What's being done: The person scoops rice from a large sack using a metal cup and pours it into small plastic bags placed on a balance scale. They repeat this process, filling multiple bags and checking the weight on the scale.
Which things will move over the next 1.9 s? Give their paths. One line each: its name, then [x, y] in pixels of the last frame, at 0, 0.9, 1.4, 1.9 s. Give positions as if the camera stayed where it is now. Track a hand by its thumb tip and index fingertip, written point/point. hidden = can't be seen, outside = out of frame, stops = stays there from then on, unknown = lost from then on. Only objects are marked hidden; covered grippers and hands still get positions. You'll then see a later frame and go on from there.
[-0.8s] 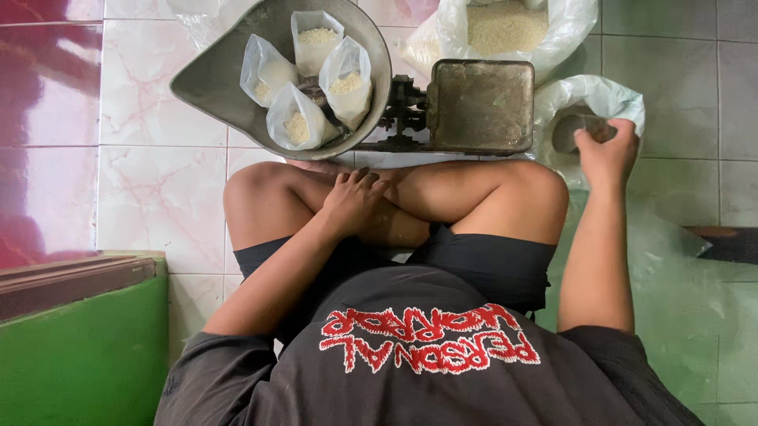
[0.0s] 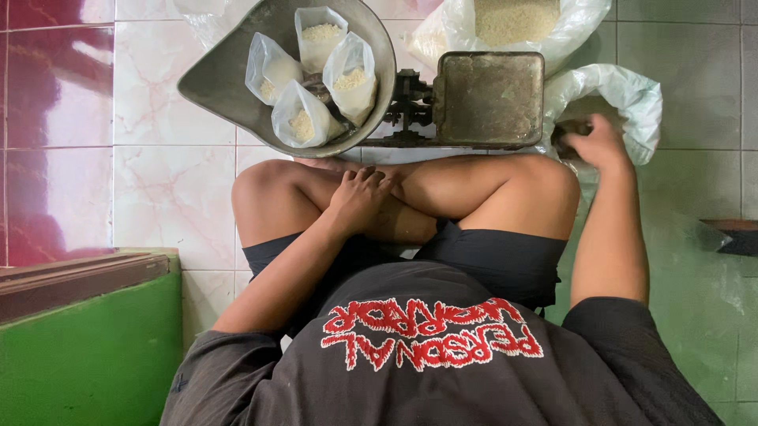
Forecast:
metal cup: [571, 137] [614, 119] [416, 190] [278, 134]
left hand: [384, 209]/[391, 181] [386, 202]/[396, 178] [415, 225]/[402, 157] [287, 161]/[249, 116]
right hand: [565, 140]/[580, 127] [645, 120]/[637, 115] [437, 179]/[421, 164] [415, 169]/[409, 163]

